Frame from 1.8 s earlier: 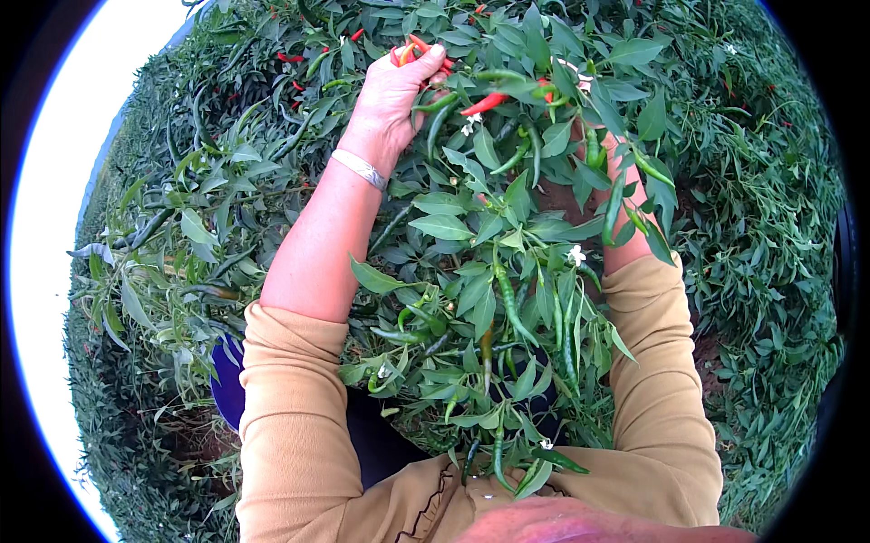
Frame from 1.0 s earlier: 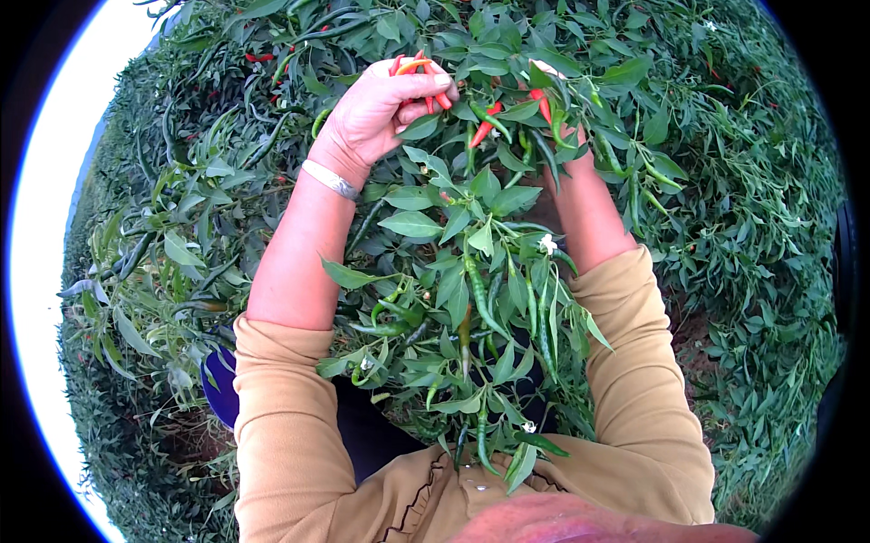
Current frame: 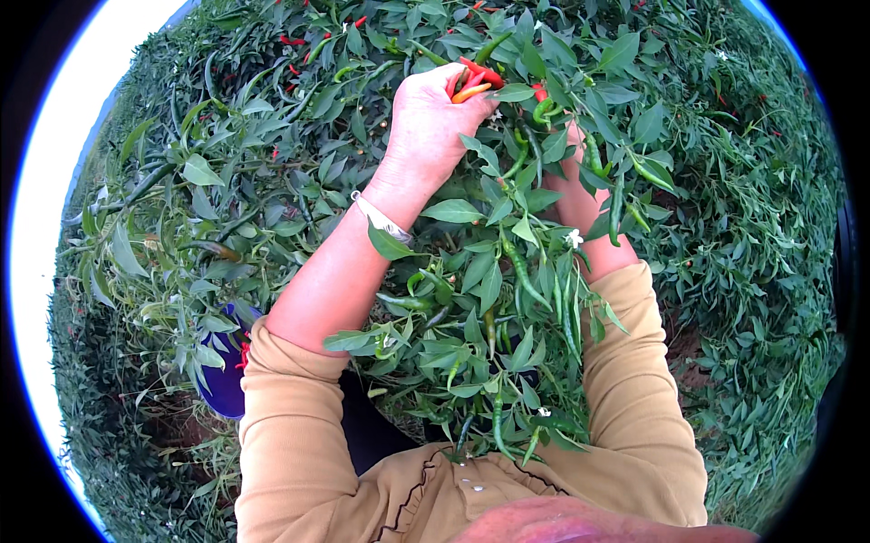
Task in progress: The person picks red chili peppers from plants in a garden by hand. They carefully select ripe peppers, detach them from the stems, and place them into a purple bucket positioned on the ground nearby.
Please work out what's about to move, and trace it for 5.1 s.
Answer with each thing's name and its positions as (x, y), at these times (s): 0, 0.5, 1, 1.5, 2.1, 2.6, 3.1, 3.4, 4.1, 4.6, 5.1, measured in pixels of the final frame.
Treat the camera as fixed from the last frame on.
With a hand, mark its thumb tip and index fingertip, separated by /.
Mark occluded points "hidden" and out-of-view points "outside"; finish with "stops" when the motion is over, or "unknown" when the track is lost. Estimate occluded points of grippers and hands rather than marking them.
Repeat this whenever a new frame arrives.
bunch of red and orange chilies: (472, 83) (458, 80) (460, 82) (460, 88) (458, 94) (512, 122) (499, 136) (450, 126) (364, 161) (281, 232) (246, 370)
left hand: (497, 100)/(493, 91) (487, 77)/(479, 85) (495, 94)/(489, 94) (488, 92)/(481, 95) (492, 93)/(486, 101) (519, 130)/(528, 105) (502, 142)/(506, 122) (479, 149)/(478, 132) (400, 178)/(401, 174) (280, 218)/(295, 215) (252, 366)/(254, 366)
right hand: (539, 92)/(524, 73) (533, 91)/(521, 77) (541, 95)/(532, 87) (537, 103)/(522, 90) (547, 98)/(529, 87) (538, 94)/(526, 89) (505, 100)/(503, 92) (471, 109)/(467, 97) (462, 100)/(455, 89) (483, 78)/(499, 22) (419, 448)/(396, 438)

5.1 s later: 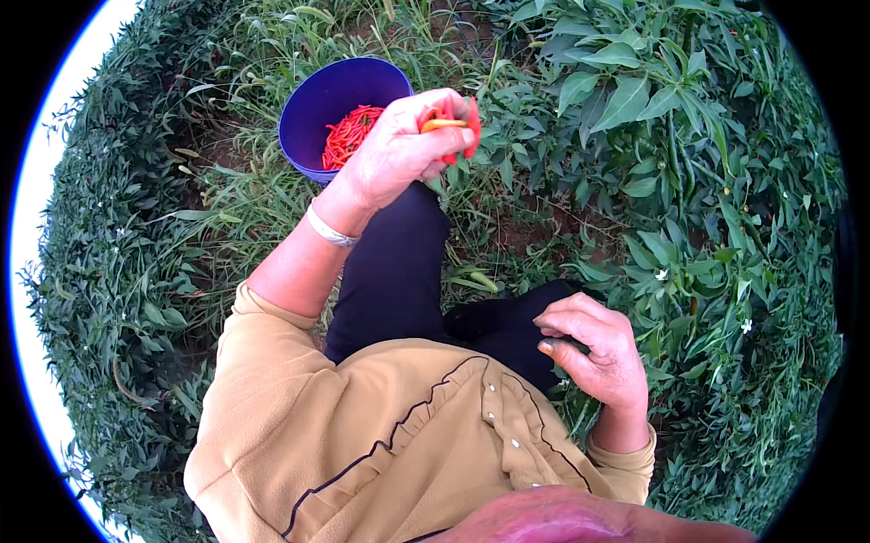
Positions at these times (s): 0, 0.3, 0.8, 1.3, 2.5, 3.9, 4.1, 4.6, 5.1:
purple bucket: (343, 118) (343, 118) (361, 124) (347, 113) (367, 64) (377, 58) stops
bunch of red chilies: hidden hidden hidden hidden hidden (553, 56) (564, 60) (555, 49) (586, 14)
left hand: (472, 134)/(467, 136) (329, 120)/(323, 102) (381, 137)/(387, 145) (380, 187)/(372, 184) (447, 82)/(456, 74) (562, 62)/(562, 64) (572, 67)/(571, 68) (562, 43)/(558, 51) (586, 3)/(591, 12)
right hand: (547, 347)/(545, 323) (548, 343)/(554, 326) (671, 319)/(694, 301) (559, 304)/(575, 273) (590, 291)/(581, 275) (564, 100)/(571, 92) (568, 105)/(576, 100) (556, 84)/(560, 87) (571, 68)/(574, 74)

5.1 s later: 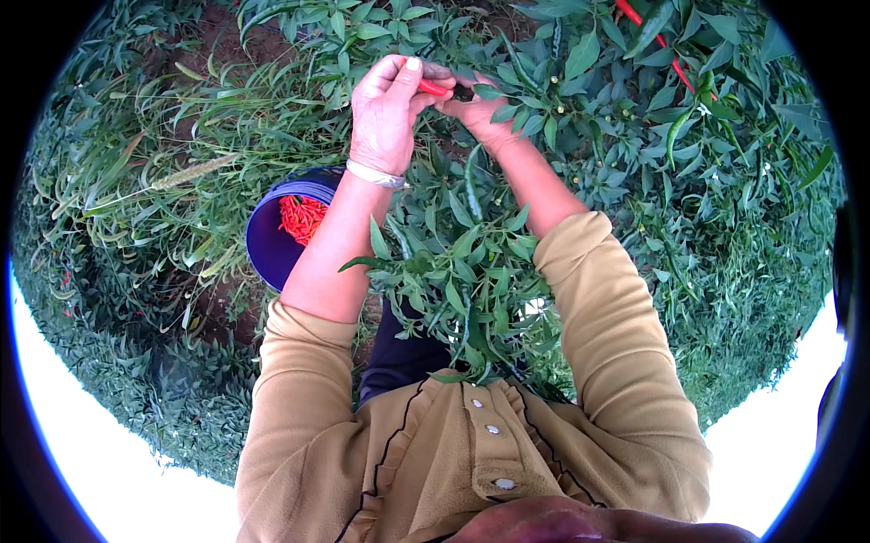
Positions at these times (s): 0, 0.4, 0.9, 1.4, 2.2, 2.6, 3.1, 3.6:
bunch of red chilies: (432, 88) (452, 87) (449, 85) (445, 80) outside outside outside outside
left hand: (421, 65)/(434, 69) (455, 91)/(452, 97) (462, 87)/(451, 89) (495, 41)/(521, 48) outside outside outside outside
right hand: (438, 101)/(440, 85) (454, 102)/(452, 89) (458, 92)/(464, 89) (628, 31)/(632, 16) outside outside outside outside

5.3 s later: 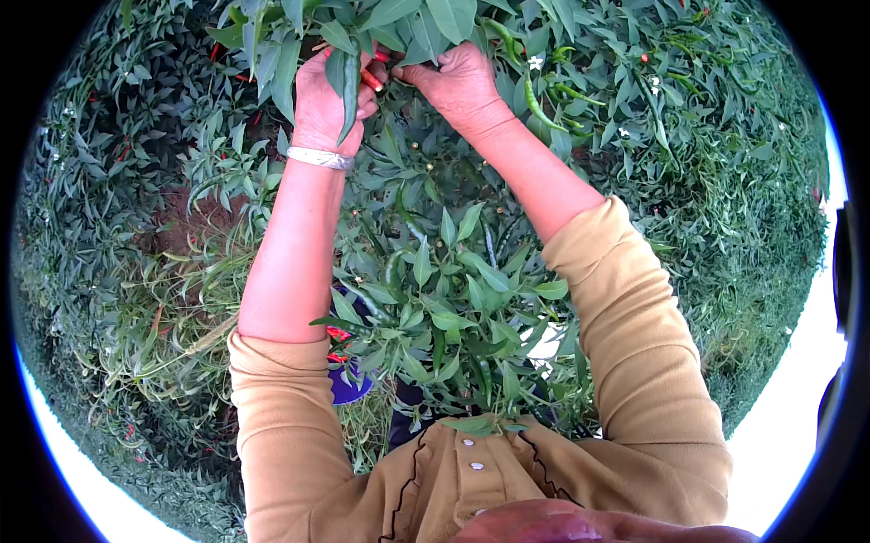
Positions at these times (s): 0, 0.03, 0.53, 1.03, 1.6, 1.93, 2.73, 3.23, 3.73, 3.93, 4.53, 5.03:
bunch of red chilies: (371, 73) (374, 71) (420, 51) (477, 32) (383, 53) (359, 48) (338, 75) (368, 66) (408, 78) (435, 79) (288, 105) (340, 115)
left hand: (372, 42)/(376, 53) (374, 44)/(378, 53) (384, 78)/(373, 71) (521, 35)/(500, 49) (408, 41)/(414, 37) (392, 62)/(402, 60) (385, 68)/(377, 60) (408, 66)/(401, 58) (430, 64)/(418, 63) (489, 64)/(471, 66) (334, 79)/(335, 83) (349, 129)/(343, 119)
right hand: (398, 70)/(408, 60) (400, 70)/(410, 59) (393, 73)/(397, 49) (371, 152)/(358, 118) (430, 76)/(417, 56) (422, 62)/(407, 40) (414, 72)/(404, 63) (415, 70)/(407, 61) (411, 62)/(407, 51) (434, 15)/(434, 6) (376, 73)/(354, 60) (363, 71)/(356, 65)

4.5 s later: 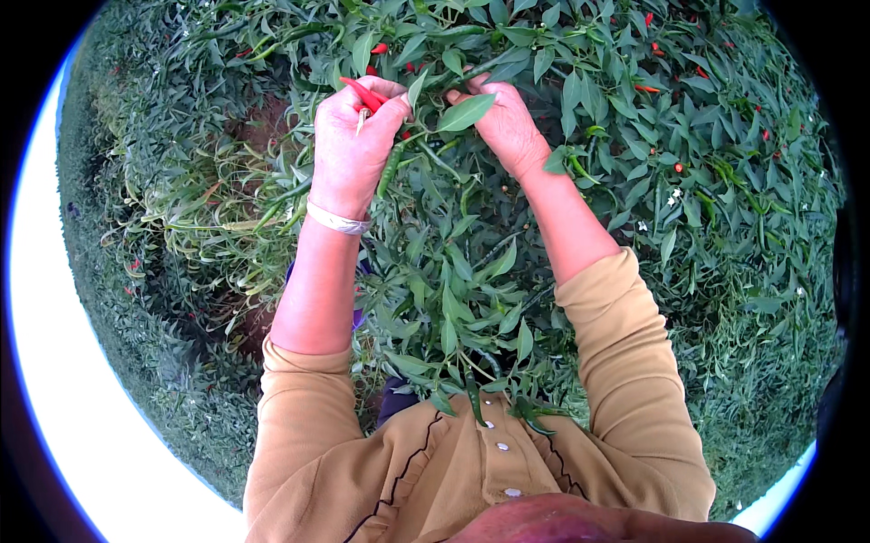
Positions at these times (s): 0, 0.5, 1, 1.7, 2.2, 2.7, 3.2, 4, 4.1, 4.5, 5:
bunch of red chilies: (370, 99) (410, 115) (403, 75) (401, 83) (418, 74) (390, 76) (347, 88) (358, 101) (358, 103) (364, 106) (305, 152)
left hand: (405, 94)/(406, 96) (412, 128)/(411, 118) (404, 100)/(400, 94) (422, 100)/(417, 93) (426, 103)/(421, 94) (405, 74)/(407, 82) (349, 65)/(357, 78) (359, 87)/(354, 93) (358, 89)/(349, 95) (369, 98)/(374, 83) (303, 143)/(302, 141)
right hand: (448, 95)/(441, 77) (448, 86)/(445, 80) (451, 87)/(447, 75) (452, 94)/(444, 85) (466, 86)/(468, 83) (429, 58)/(404, 36) (430, 67)/(400, 53) (421, 84)/(403, 76) (417, 85)/(407, 77) (416, 91)/(408, 82) (448, 67)/(449, 59)

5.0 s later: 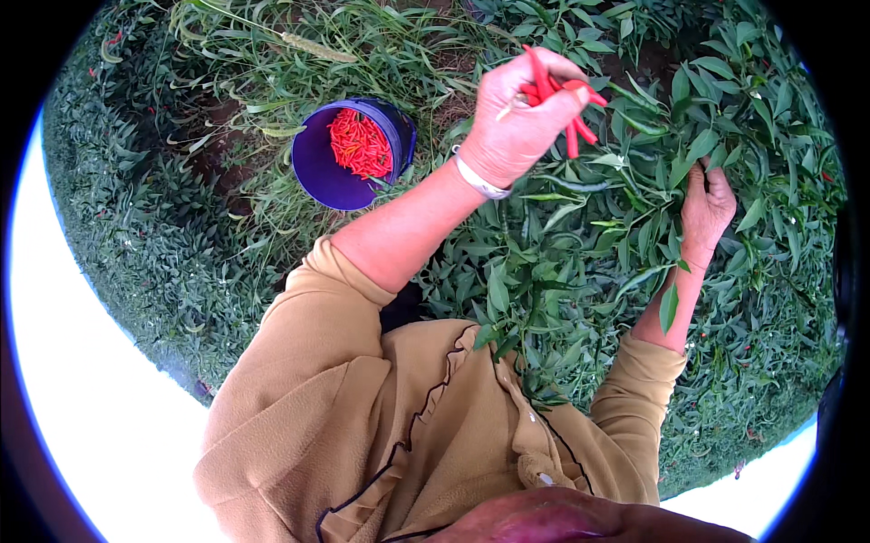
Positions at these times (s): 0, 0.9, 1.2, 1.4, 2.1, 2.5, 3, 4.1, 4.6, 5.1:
small bunch of red chilies: hidden hidden hidden hidden hidden hidden (675, 250) hidden (750, 277) hidden
left hand: (569, 92)/(568, 86) (625, 243)/(629, 246) (750, 299)/(762, 295) (695, 249)/(702, 243) (709, 306)/(705, 286) (660, 235)/(666, 238) (670, 241)/(678, 239) (679, 237)/(676, 234) (762, 281)/(754, 278) (649, 292)/(650, 293)
right hand: (691, 159)/(693, 149) (648, 142)/(687, 141) (614, 158)/(642, 137) (679, 292)/(688, 269) (683, 239)/(692, 232) (672, 237)/(676, 229) (666, 264)/(678, 246) (662, 225)/(661, 221) (656, 223)/(660, 220) (688, 313)/(687, 307)

